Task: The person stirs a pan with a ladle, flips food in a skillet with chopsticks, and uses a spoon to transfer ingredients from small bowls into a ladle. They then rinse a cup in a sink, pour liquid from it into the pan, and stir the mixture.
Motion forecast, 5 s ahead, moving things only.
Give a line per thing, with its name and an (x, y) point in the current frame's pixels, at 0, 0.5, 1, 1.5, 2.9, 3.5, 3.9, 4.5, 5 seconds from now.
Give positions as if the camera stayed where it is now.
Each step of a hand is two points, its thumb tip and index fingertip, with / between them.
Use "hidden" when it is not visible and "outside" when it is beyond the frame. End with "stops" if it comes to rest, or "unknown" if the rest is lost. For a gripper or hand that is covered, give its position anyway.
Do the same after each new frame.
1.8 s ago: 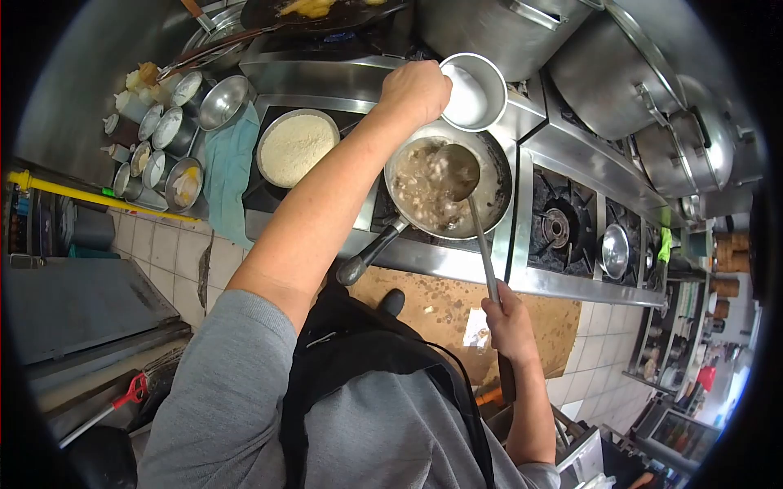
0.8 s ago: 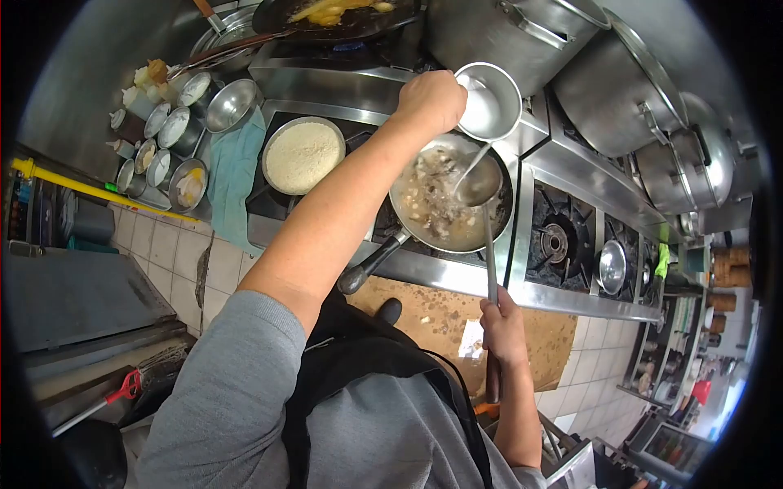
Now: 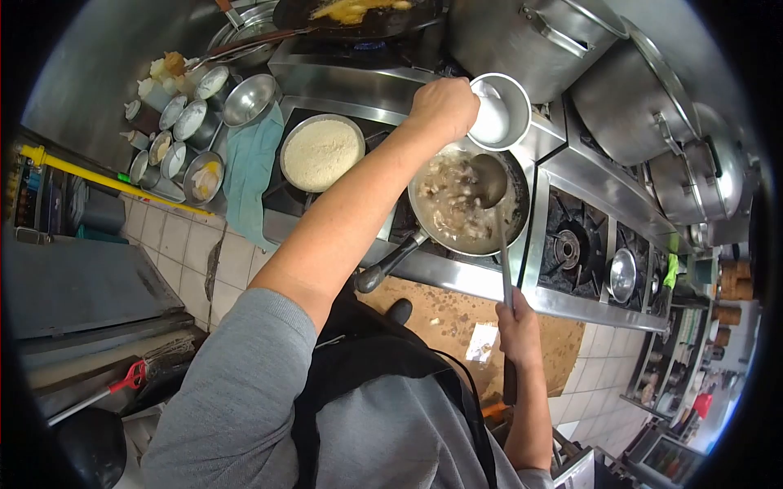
metal cup: (498, 111) (512, 118) (496, 99) (494, 113) (482, 105) (493, 118) (510, 123) (509, 100) (463, 114)
left hand: (467, 94)/(462, 95) (482, 97)/(477, 89) (463, 88)/(456, 105) (463, 100)/(461, 98) (450, 91)/(439, 106) (455, 109)/(454, 107) (477, 101)/(473, 90) (473, 91)/(465, 95) (429, 110)/(424, 118)

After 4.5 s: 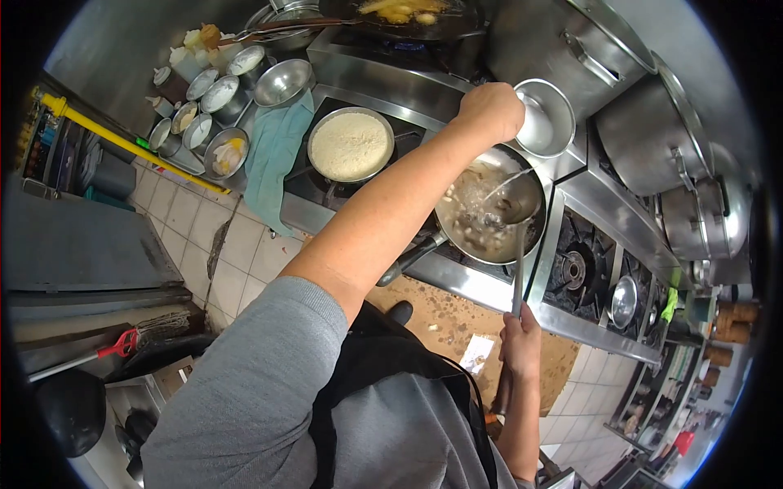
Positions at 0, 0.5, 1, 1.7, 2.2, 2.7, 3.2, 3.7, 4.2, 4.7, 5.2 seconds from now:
metal cup: (542, 117) (497, 124) (538, 139) (548, 132) (458, 129) (286, 168) (282, 128) (286, 122) stops
long metal ladle: (519, 269) (521, 270) (521, 268) (512, 270) (525, 265) (513, 257) (499, 257) (490, 265) (498, 286) (493, 287) (502, 286)
left hand: (511, 104)/(501, 107) (467, 116)/(460, 123) (514, 116)/(507, 109) (524, 110)/(515, 101) (423, 120)/(418, 142) (262, 171)/(273, 183) (268, 135)/(278, 146) (283, 164)/(284, 170) (358, 266)/(349, 256) (387, 278)/(373, 270) (421, 273)/(415, 277)
right hand: (510, 314)/(508, 302) (509, 314)/(508, 300) (511, 310)/(511, 297) (509, 313)/(505, 302) (519, 306)/(520, 292) (507, 304)/(507, 289) (479, 309)/(478, 304) (472, 312)/(472, 304) (487, 328)/(492, 315) (482, 321)/(488, 311) (490, 321)/(492, 313)

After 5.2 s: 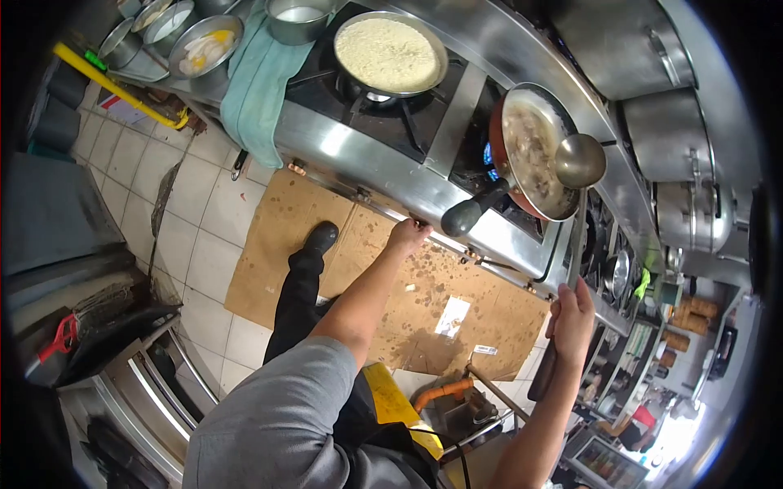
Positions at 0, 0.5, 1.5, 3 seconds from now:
long metal ladle: (577, 244) (576, 244) (565, 231) (569, 224)
left hand: (432, 225)/(420, 230) (432, 227)/(418, 225) (427, 240)/(401, 221) (426, 231)/(418, 234)
right hand: (565, 284)/(561, 275) (565, 284)/(565, 276) (559, 261)/(558, 252) (566, 267)/(554, 257)

